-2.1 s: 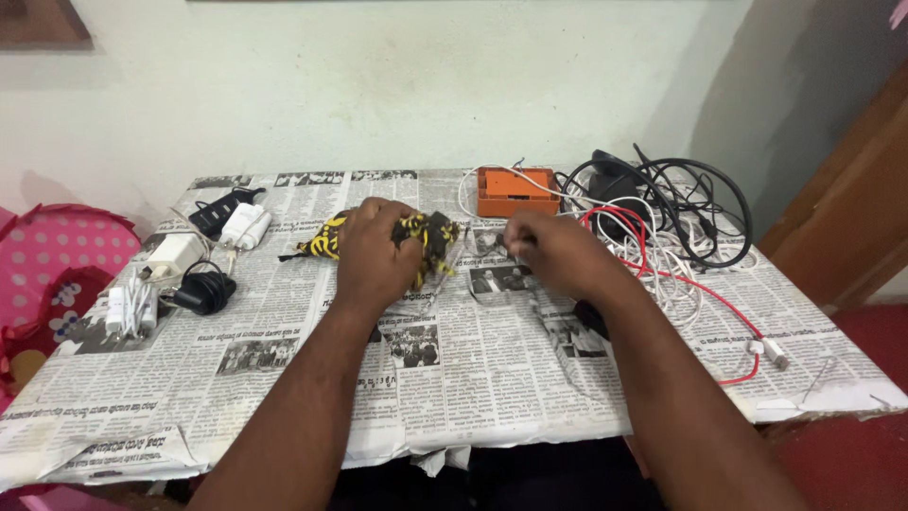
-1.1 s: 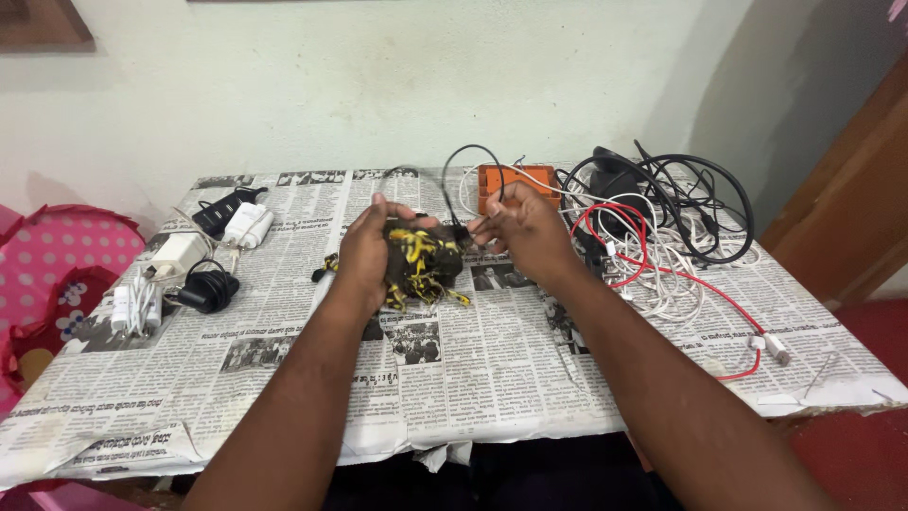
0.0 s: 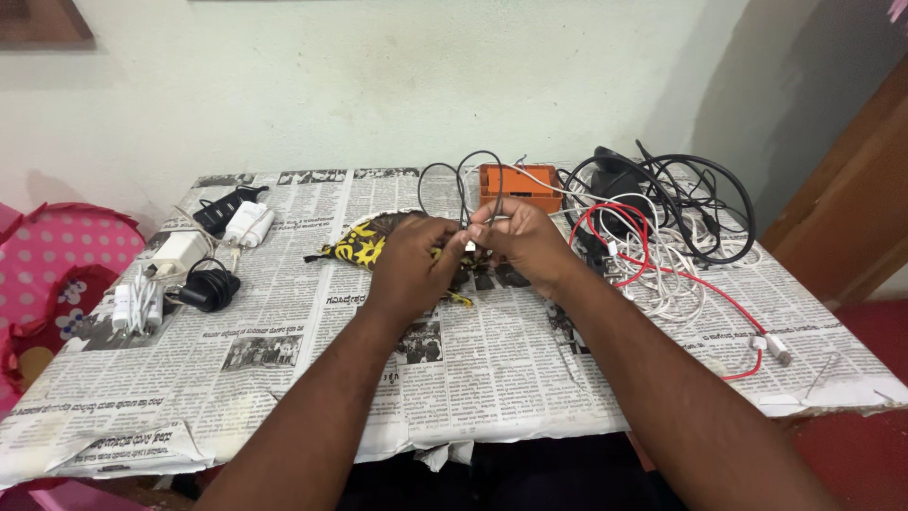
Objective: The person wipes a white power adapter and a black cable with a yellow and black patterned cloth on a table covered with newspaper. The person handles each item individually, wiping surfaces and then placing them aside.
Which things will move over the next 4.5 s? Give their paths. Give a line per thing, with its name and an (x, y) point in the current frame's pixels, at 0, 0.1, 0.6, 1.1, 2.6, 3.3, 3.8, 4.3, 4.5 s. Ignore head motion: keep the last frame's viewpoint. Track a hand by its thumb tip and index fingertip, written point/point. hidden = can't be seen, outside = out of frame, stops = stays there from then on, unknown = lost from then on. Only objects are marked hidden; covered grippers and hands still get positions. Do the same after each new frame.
yellow and black patterned cloth: (372, 244) (372, 244) (372, 244) (372, 244) (415, 282) (442, 243) (497, 199) (427, 255) (483, 193)
short black USB cable: (461, 192) (462, 194) (454, 198) (463, 203) (403, 183) (417, 217) (425, 238) (370, 211) (412, 236)
left hand: (467, 237)/(462, 232) (457, 232)/(458, 234) (462, 238)/(461, 233) (447, 224)/(461, 228) (375, 167)/(395, 178) (405, 209)/(428, 210) (430, 220)/(440, 209) (369, 190)/(373, 185) (416, 198)/(421, 192)
right hand: (473, 228)/(475, 222) (474, 227)/(475, 222) (474, 228)/(471, 221) (461, 247)/(470, 239) (415, 284)/(411, 221) (439, 265)/(444, 201) (497, 213)/(514, 168) (447, 284)/(436, 253) (473, 220)/(487, 177)

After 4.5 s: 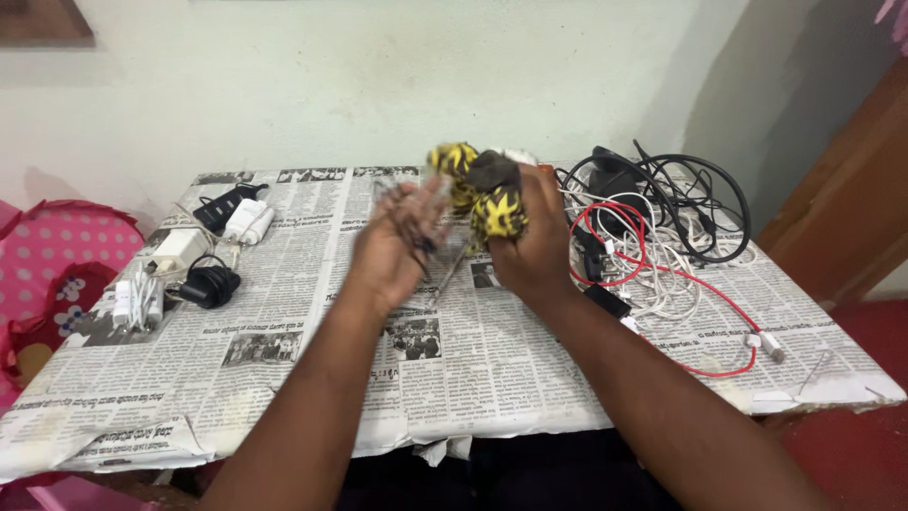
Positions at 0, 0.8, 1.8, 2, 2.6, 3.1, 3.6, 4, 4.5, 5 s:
yellow and black patterned cloth: (482, 192) (478, 220) (469, 253) stops
short black USB cable: (411, 234) (415, 245) (462, 211) (470, 208) (437, 191) (457, 197) (449, 256) (447, 265) (451, 251) (483, 222)
left hand: (415, 197)/(420, 191) (419, 204)/(416, 204) (442, 215)/(449, 195) (450, 215)/(456, 208) (365, 190)/(378, 181) (346, 194)/(342, 172) (447, 215)/(462, 213) (448, 211)/(463, 210) (462, 225)/(458, 196) (479, 261)/(479, 211)
right hand: (472, 219)/(486, 176) (444, 250)/(446, 213) (465, 219)/(457, 199) (475, 206)/(464, 198) (518, 184)/(516, 186) (530, 174)/(550, 162) (464, 223)/(458, 211) (455, 229)/(453, 218) (467, 221)/(472, 200) (511, 191)/(521, 185)

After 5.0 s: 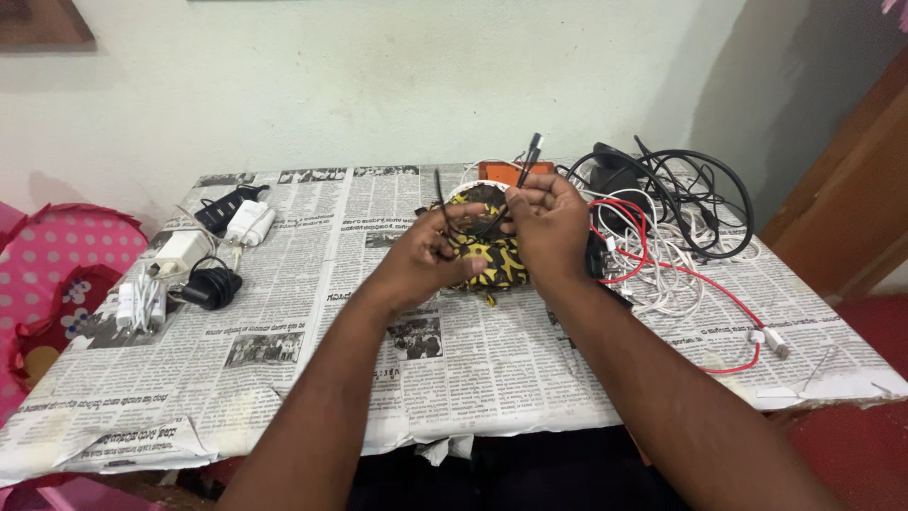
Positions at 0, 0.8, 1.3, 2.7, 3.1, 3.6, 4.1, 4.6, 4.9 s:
yellow and black patterned cloth: (487, 253) (487, 253) (451, 235) (410, 224) (464, 199) (463, 212) (466, 218) (461, 235) (440, 255)
short black USB cable: (482, 220) (442, 198) (415, 235) hidden (417, 239) (404, 227) (403, 211) (394, 207) (399, 187)
left hand: (479, 260)/(479, 209) (422, 205)/(445, 212) (408, 200)/(425, 211) (392, 204)/(421, 204) (403, 201)/(432, 199) (389, 189)/(415, 196) (397, 195)/(421, 206) (390, 196)/(414, 203) (404, 193)/(422, 199)
right hand: (511, 189)/(521, 183) (450, 234)/(455, 221) (462, 230)/(465, 186) (416, 270)/(409, 224) (453, 227)/(442, 220) (457, 231)/(448, 220) (448, 232)/(440, 223) (453, 228)/(443, 229) (420, 266)/(426, 256)

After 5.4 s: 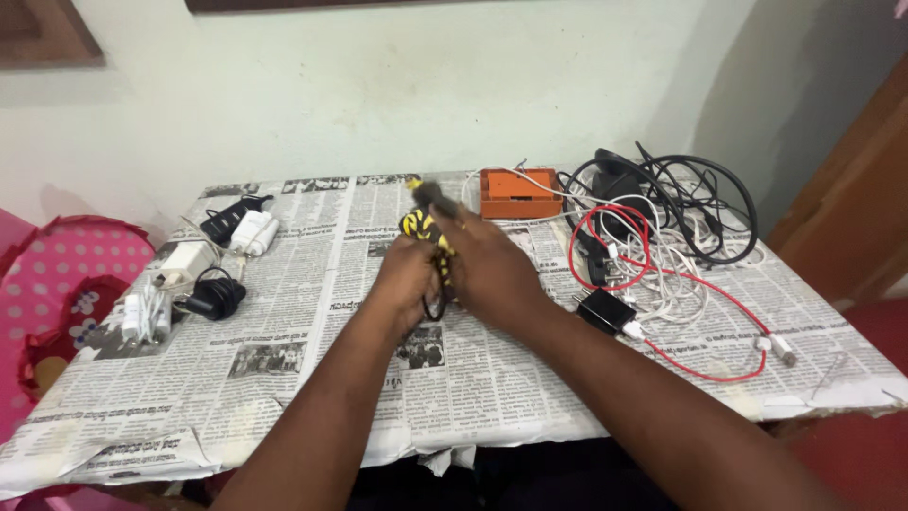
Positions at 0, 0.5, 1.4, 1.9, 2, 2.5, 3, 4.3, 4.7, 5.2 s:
yellow and black patterned cloth: (427, 227) (466, 224) (418, 237) (416, 251) (422, 257) (423, 268) (422, 238) (441, 239) (436, 229) (457, 235)
short black USB cable: (433, 298) (413, 234) (388, 214) (381, 216) (384, 231) (381, 241) (388, 207) (410, 209) (398, 252) (397, 231)
left hand: (440, 239)/(450, 235) (416, 225)/(435, 222) (380, 200)/(401, 205) (376, 197)/(394, 212) (363, 196)/(383, 209) (367, 198)/(387, 211) (382, 214)/(408, 202) (417, 211)/(445, 206) (370, 207)/(404, 207) (367, 192)/(401, 206)
right hand: (454, 255)/(436, 210) (470, 228)/(474, 187) (419, 288)/(415, 261) (419, 303)/(403, 272) (423, 312)/(407, 283) (424, 313)/(411, 290) (429, 280)/(420, 255) (435, 270)/(440, 244) (443, 253)/(448, 226) (463, 245)/(469, 227)

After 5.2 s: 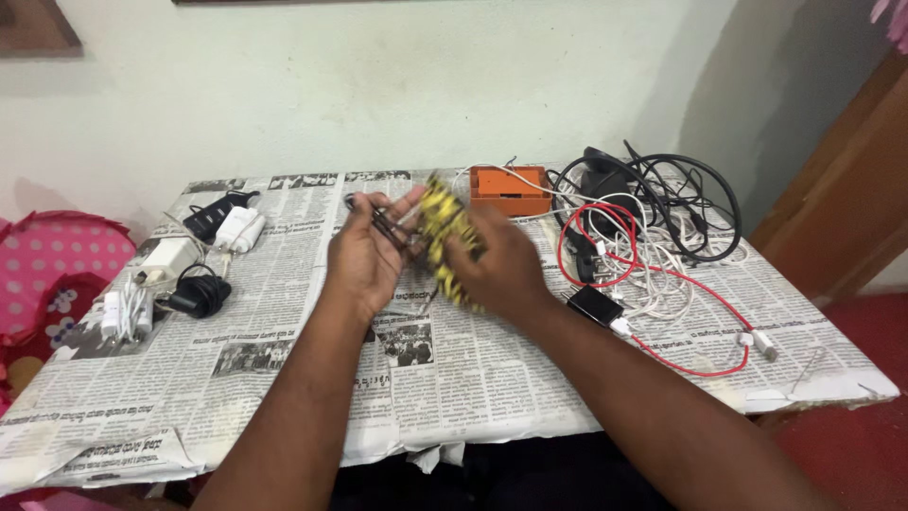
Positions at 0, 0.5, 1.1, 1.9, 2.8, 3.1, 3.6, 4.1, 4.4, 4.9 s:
yellow and black patterned cloth: (447, 231) (415, 251) (429, 245) (416, 240) (426, 258) (425, 250) (427, 243) (476, 224) (436, 229) (459, 254)
short black USB cable: (386, 227) (367, 213) (389, 233) hidden (391, 229) (394, 233) (397, 239) (400, 246) (405, 242) (412, 236)
left hand: (356, 187)/(390, 202) (367, 198)/(399, 203) (377, 205)/(409, 218) (374, 199)/(417, 208) (368, 196)/(401, 213) (391, 207)/(422, 215) (411, 204)/(440, 207) (372, 177)/(403, 194) (402, 189)/(438, 192) (388, 194)/(427, 192)
right hand: (452, 241)/(458, 223) (428, 278)/(430, 260) (436, 254)/(441, 229) (420, 271)/(425, 256) (433, 268)/(434, 235) (427, 266)/(423, 239) (434, 243)/(435, 208) (489, 219)/(494, 191) (437, 252)/(438, 225) (463, 231)/(464, 201)

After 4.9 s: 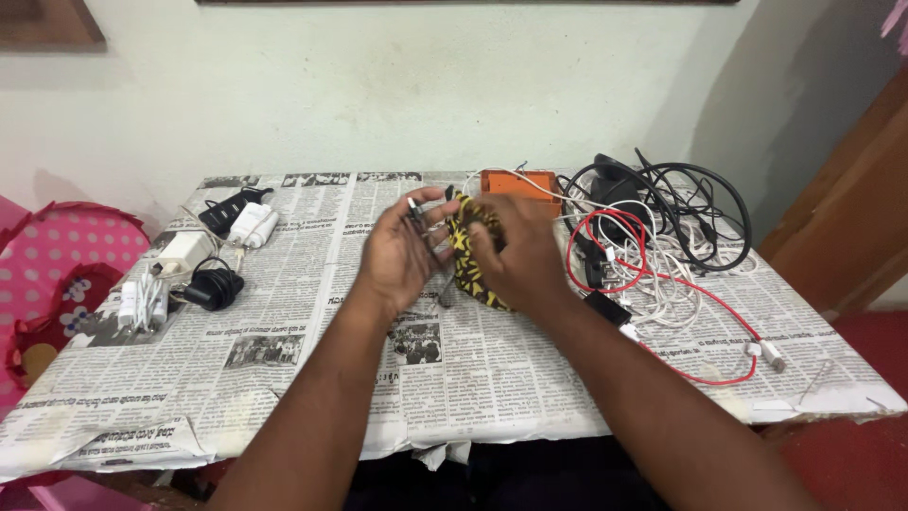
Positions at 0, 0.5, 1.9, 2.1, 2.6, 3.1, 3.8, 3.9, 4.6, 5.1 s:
yellow and black patterned cloth: (471, 253) (471, 259) (471, 259) (471, 259) (467, 261) (442, 262) (518, 206) (475, 232) (472, 268) (465, 248)
short black USB cable: (424, 234) (467, 214) (447, 229) (450, 234) (430, 269) (416, 281) (427, 264) (432, 290) (459, 185) (412, 167)
left hand: (402, 192)/(440, 191) (437, 214)/(442, 214) (438, 212)/(445, 223) (433, 215)/(443, 227) (398, 205)/(411, 223) (437, 231)/(440, 219) (413, 212)/(424, 196) (438, 218)/(452, 208) (469, 198)/(488, 190) (400, 135)/(418, 140)
right hand: (476, 230)/(477, 201) (468, 225)/(465, 228) (460, 237)/(468, 231) (467, 228)/(470, 230) (476, 258)/(482, 239) (441, 268)/(444, 203) (546, 178)/(541, 160) (507, 205)/(509, 178) (470, 221)/(463, 225) (487, 208)/(488, 235)

